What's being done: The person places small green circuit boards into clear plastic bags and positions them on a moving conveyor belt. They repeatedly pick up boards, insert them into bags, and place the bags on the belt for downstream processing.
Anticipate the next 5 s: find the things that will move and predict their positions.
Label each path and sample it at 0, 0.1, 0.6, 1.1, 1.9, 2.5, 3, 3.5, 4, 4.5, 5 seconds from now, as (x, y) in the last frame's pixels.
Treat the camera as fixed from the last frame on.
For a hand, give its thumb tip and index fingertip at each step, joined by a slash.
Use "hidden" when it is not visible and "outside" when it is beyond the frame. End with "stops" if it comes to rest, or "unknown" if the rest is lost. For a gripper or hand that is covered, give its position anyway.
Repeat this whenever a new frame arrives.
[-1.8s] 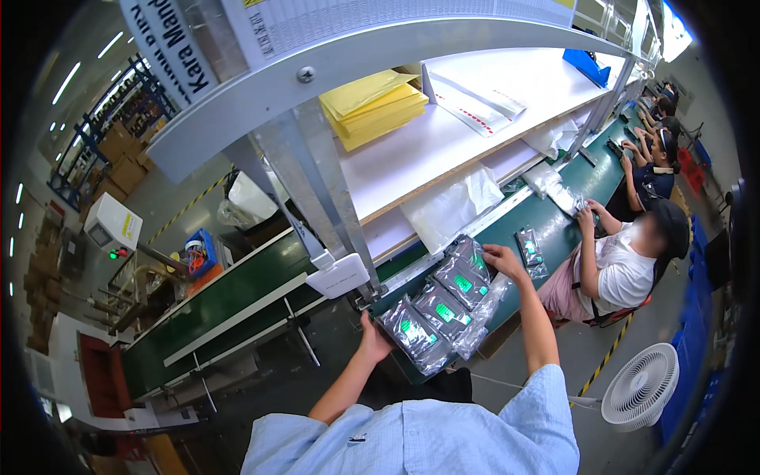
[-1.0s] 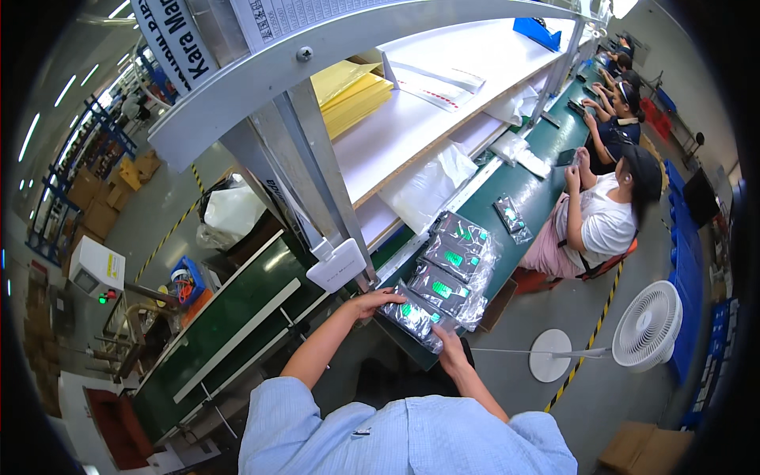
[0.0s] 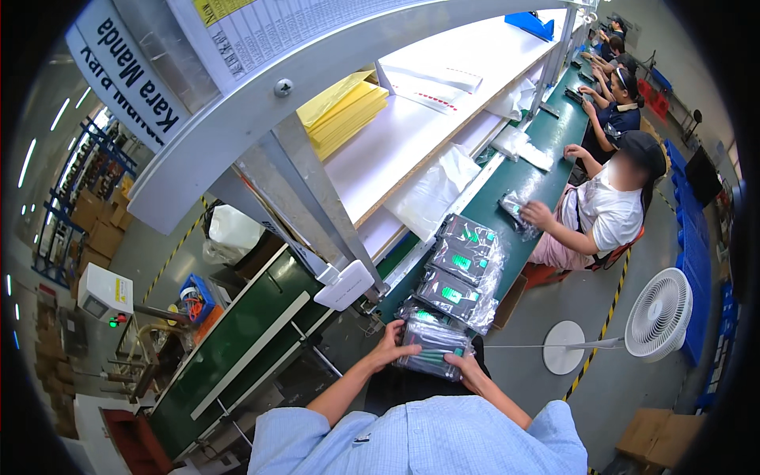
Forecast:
stack of bagged dark boards: (432, 347) (431, 360) (353, 423) (326, 459) (280, 453) (238, 443) (205, 428) (194, 435) (218, 427) (203, 415) (199, 418)
dark board in clear bag: hidden hidden hidden hidden (203, 352) (172, 383) (127, 403) stops
dark board in clear bag: hidden hidden hidden hidden hidden hidden hidden (218, 379) (228, 349) (161, 395) (161, 395)
left hand: (418, 350)/(402, 321) (413, 364)/(395, 335) (357, 434)/(350, 391) outside/(343, 449) outside/(287, 454) (252, 468)/(247, 447) (233, 449)/(227, 433) (206, 454)/(201, 434) (230, 448)/(226, 432) (224, 434)/(224, 417) (214, 433)/(212, 418)
right hand: (446, 357)/(445, 340) (446, 368)/(446, 349) (356, 420)/(349, 399) (327, 438)/(324, 429) (213, 318)/(219, 319) (190, 370)/(198, 365) (192, 402)/(195, 400) (206, 362)/(211, 364) (219, 331)/(226, 330) (194, 394)/(199, 390) (206, 386)/(209, 385)

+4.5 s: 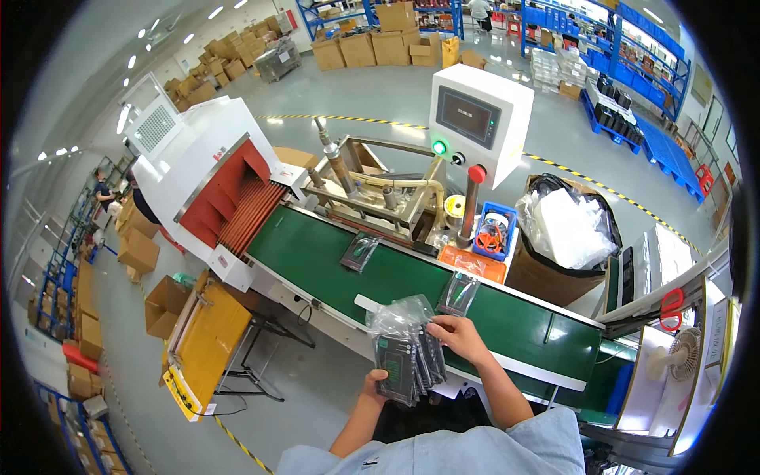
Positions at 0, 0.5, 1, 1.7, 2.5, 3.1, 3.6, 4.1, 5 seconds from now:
stack of bagged dark boards: (406, 351) (392, 343) (377, 330) (387, 342) (391, 339) (426, 341) (421, 357) (422, 351) (387, 321)
dark board in clear bag: hidden (443, 361) (519, 317) (468, 292) (334, 256) stops
dark board in clear bag: hidden hidden hidden hidden (426, 345) (569, 327) (552, 319) (434, 315) (434, 315)
left hand: (383, 373)/(401, 358) (379, 366)/(394, 349) (356, 348)/(373, 329) (364, 360)/(381, 345) (379, 359)/(394, 344) (409, 352)/(436, 331) (397, 367)/(413, 354) (403, 365)/(417, 362) (369, 333)/(392, 313)
right hand: (431, 329)/(430, 324) (452, 340)/(448, 336) (537, 303)/(533, 307) (485, 280)/(486, 286) (433, 321)/(430, 322) (581, 313)/(578, 315) (564, 310)/(563, 313) (452, 329)/(449, 329) (585, 304)/(579, 309)

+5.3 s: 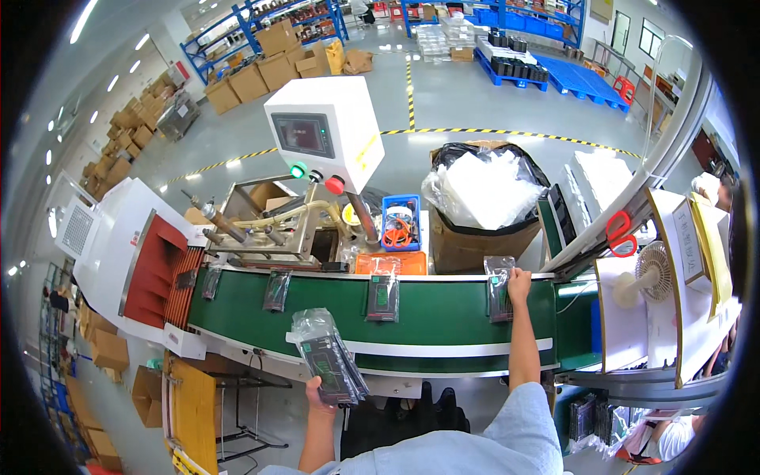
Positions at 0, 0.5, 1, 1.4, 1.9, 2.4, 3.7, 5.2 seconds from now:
stack of bagged dark boards: (328, 359) (336, 364) (331, 414) (344, 433) (366, 384) (359, 388) (201, 403) (197, 362)
dark board in clear bag: (211, 281) (211, 281) (211, 281) (211, 281) (211, 281) (211, 281) (178, 277) hidden
dark board in clear bag: (500, 289) (507, 284) (266, 291) stops
dark board in clear bag: hidden hidden hidden hidden (449, 395) (517, 284) hidden (367, 300)
left hand: (315, 378)/(333, 356) (333, 385)/(346, 372) (327, 434)/(332, 416) (345, 456)/(345, 430) (366, 401)/(382, 373) (354, 403)/(366, 376) (198, 410)/(208, 402) (198, 376)/(205, 365)
right hand: (512, 270)/(514, 274) (512, 261)/(515, 264) (350, 394)/(349, 395) (359, 416)/(359, 419) (450, 375)/(451, 378) (530, 263)/(530, 269) (200, 276)/(196, 265) (199, 352)/(203, 356)

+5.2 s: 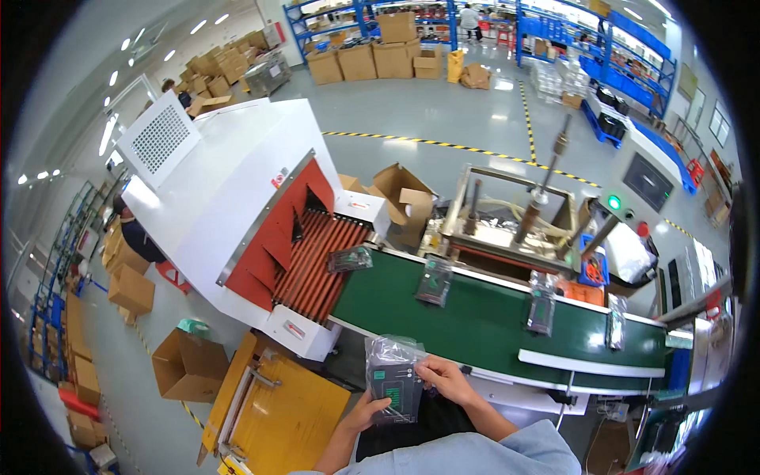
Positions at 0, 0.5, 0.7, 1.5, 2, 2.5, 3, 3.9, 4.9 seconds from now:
stack of bagged dark boards: (394, 380) (493, 391) (517, 382) hidden hidden hidden hidden hidden hidden
dark board in clear bag: hidden (523, 442) (595, 394) (636, 335) (662, 332) (627, 335) (602, 325) (551, 316) (551, 316)
dark board in clear bag: hidden hidden hidden (576, 403) (600, 392) (577, 401) (578, 398) (601, 388) (630, 334)
left hand: (389, 399)/(391, 382) (486, 405)/(500, 391) (509, 399)/(521, 378) (589, 409)/(585, 400) (604, 401)/(601, 391) (586, 409)/(583, 402) (590, 407)/(586, 397) (605, 401)/(598, 392) (583, 403)/(584, 403)
right hand: (420, 370)/(417, 375) (529, 411)/(526, 415) (610, 379)/(605, 386) (639, 323)/(638, 325) (629, 363)/(623, 369) (630, 316)/(629, 319) (614, 305)/(612, 311) (622, 375)/(617, 378) (641, 319)/(639, 323)

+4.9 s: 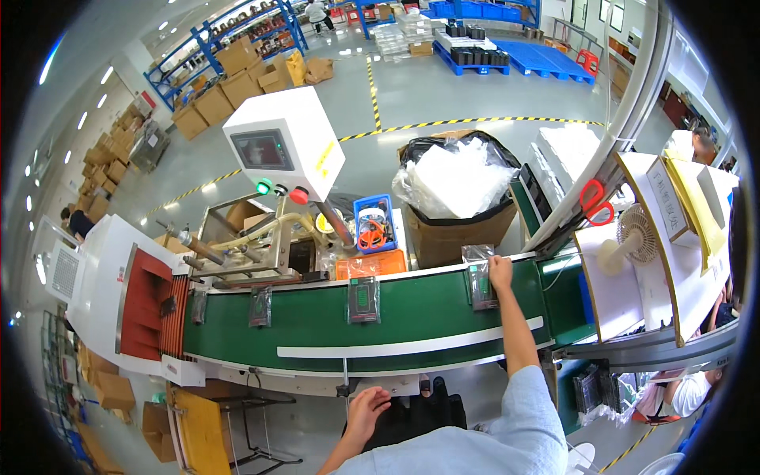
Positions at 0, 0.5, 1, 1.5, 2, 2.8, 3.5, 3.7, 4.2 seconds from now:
stack of bagged dark boards: (585, 389) (585, 389) (585, 389) (585, 389) (572, 389) (549, 399) (402, 419) (380, 417) (338, 388)
dark board in clear bag: (480, 279) (217, 325) stops
left hand: (372, 392)/(379, 391) (353, 397)/(363, 395) (338, 408)/(348, 404) (469, 397)/(478, 392) (575, 379)/(564, 365) (516, 414)/(519, 400) (408, 434)/(410, 416) (379, 439)/(389, 418) (340, 411)/(351, 390)
right hand: (489, 257)/(492, 261) (397, 251)/(396, 249) (234, 205)/(239, 189) (530, 408)/(535, 404) (573, 399)/(569, 397) (535, 416)/(535, 396) (411, 414)/(412, 386) (395, 396)/(395, 389) (376, 352)/(376, 344)

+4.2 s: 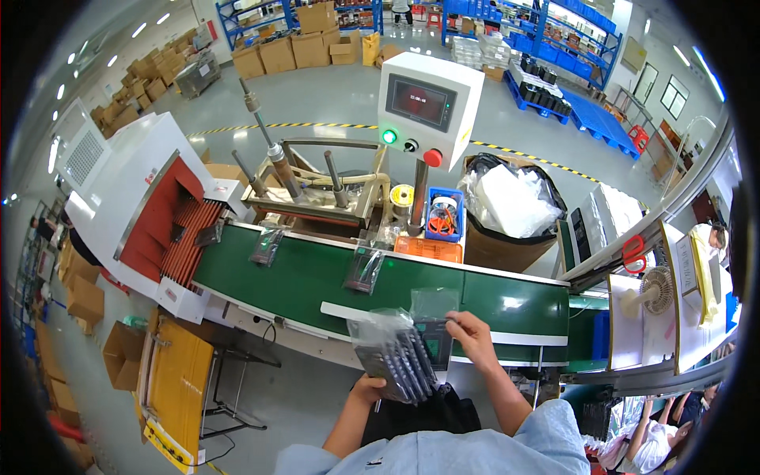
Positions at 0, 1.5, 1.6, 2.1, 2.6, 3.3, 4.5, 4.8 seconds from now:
stack of bagged dark boards: (393, 356) (365, 346) (368, 345) (403, 355) (429, 359) (432, 363) (398, 351) (384, 337)
dark board in clear bag: (432, 330) (420, 280) stops
dark board in clear bag: hidden hidden hidden hidden hidden (467, 288) (435, 275) (435, 275)
left hand: (381, 382)/(396, 362) (360, 369)/(370, 355) (367, 368)/(374, 354) (403, 379)/(401, 363) (421, 383)/(418, 365) (415, 388)/(419, 372) (388, 368)/(391, 356) (379, 353)/(381, 343)
right hand: (449, 326)/(448, 319) (420, 281)/(425, 278) (405, 303)/(395, 306) (436, 279)/(429, 276) (448, 295)/(444, 282) (480, 271)/(478, 271) (416, 319)/(413, 317) (435, 331)/(431, 329)

